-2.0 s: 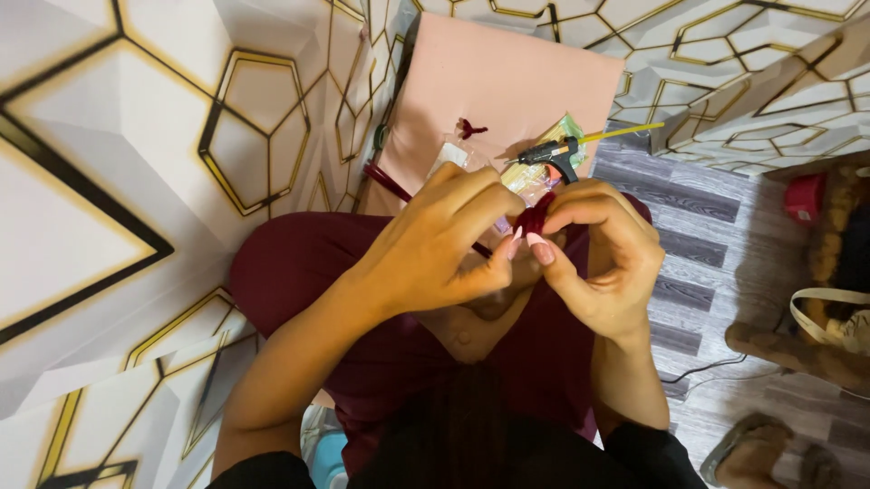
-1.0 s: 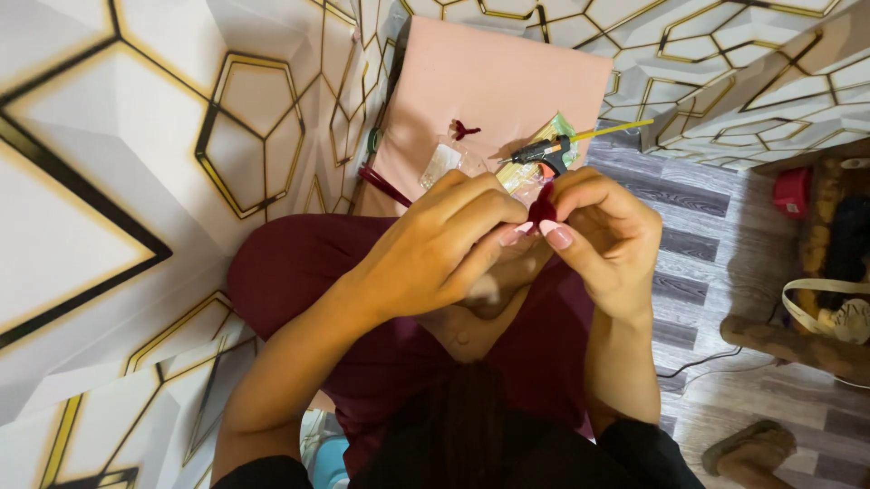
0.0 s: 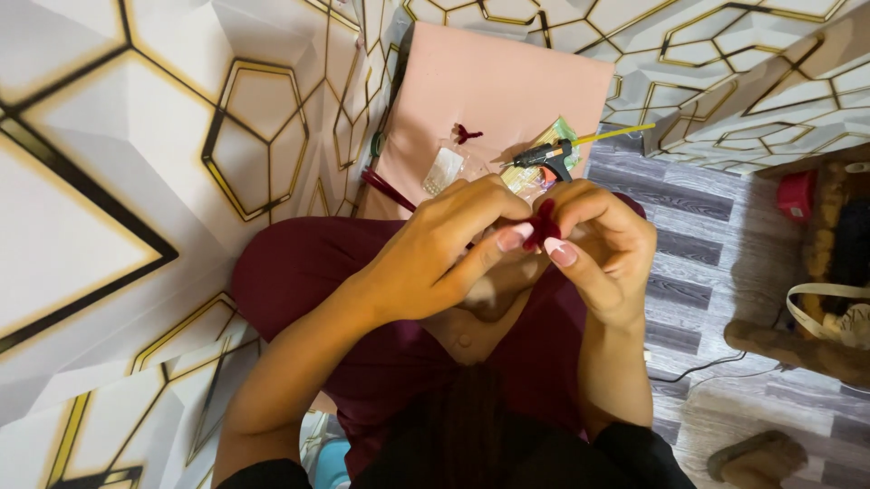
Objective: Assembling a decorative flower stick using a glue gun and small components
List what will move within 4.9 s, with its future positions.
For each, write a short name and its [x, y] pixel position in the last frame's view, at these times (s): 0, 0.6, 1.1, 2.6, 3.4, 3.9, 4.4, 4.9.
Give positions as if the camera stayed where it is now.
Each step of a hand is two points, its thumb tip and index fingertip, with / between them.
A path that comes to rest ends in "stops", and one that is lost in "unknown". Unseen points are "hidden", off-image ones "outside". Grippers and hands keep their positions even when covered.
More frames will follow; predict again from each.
dark red pipe cleaner flower: [541, 225] [525, 213] [522, 208] [519, 213] [524, 211] [548, 202] [539, 195] [537, 212]
left hand: [518, 233]/[534, 222] [513, 222]/[506, 218] [506, 219]/[507, 212] [501, 214]/[499, 197] [506, 219]/[523, 178] [508, 224]/[492, 202] [502, 214]/[510, 196] [498, 218]/[508, 209]
right hand: [552, 244]/[559, 235] [531, 230]/[543, 213] [535, 226]/[539, 202] [536, 217]/[536, 209] [542, 212]/[543, 202] [571, 201]/[576, 190] [553, 212]/[567, 198] [533, 235]/[574, 201]

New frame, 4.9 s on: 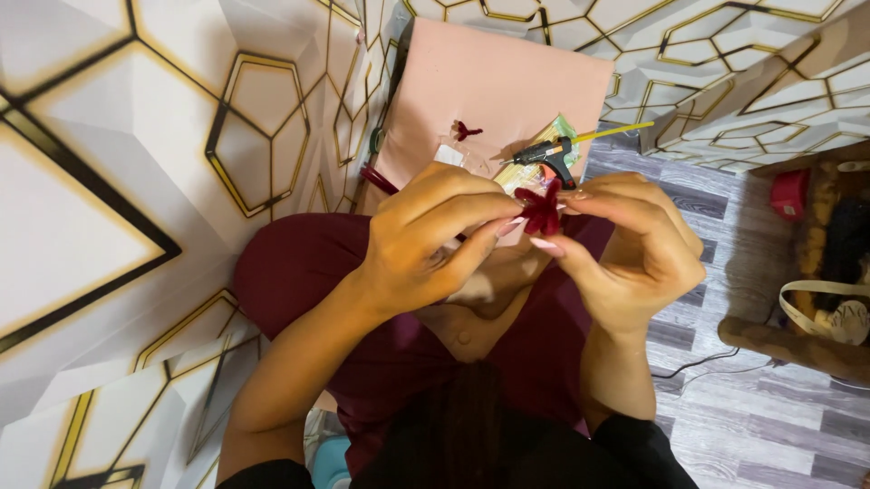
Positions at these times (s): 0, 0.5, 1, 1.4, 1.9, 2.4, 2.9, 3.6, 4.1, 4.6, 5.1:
dark red pipe cleaner flower: [542, 209] [540, 202] [518, 177] [527, 193] [539, 228] [532, 195] [527, 212] [528, 220] [528, 225] [531, 229] [522, 214]
left hand: [504, 215]/[515, 206] [509, 211]/[515, 202] [501, 186]/[505, 165] [507, 199]/[513, 186] [519, 228]/[528, 216] [516, 209]/[518, 187] [507, 211]/[512, 207] [516, 223]/[516, 221] [517, 222]/[519, 214] [518, 233]/[521, 219] [497, 227]/[500, 214]
right hand: [538, 232]/[579, 198] [577, 206]/[563, 196] [526, 204]/[539, 180] [534, 212]/[549, 186] [556, 230]/[549, 213] [546, 204]/[556, 195] [542, 219]/[558, 215] [546, 221]/[563, 213] [546, 217]/[559, 212] [550, 214]/[559, 211] [572, 188]/[582, 190]

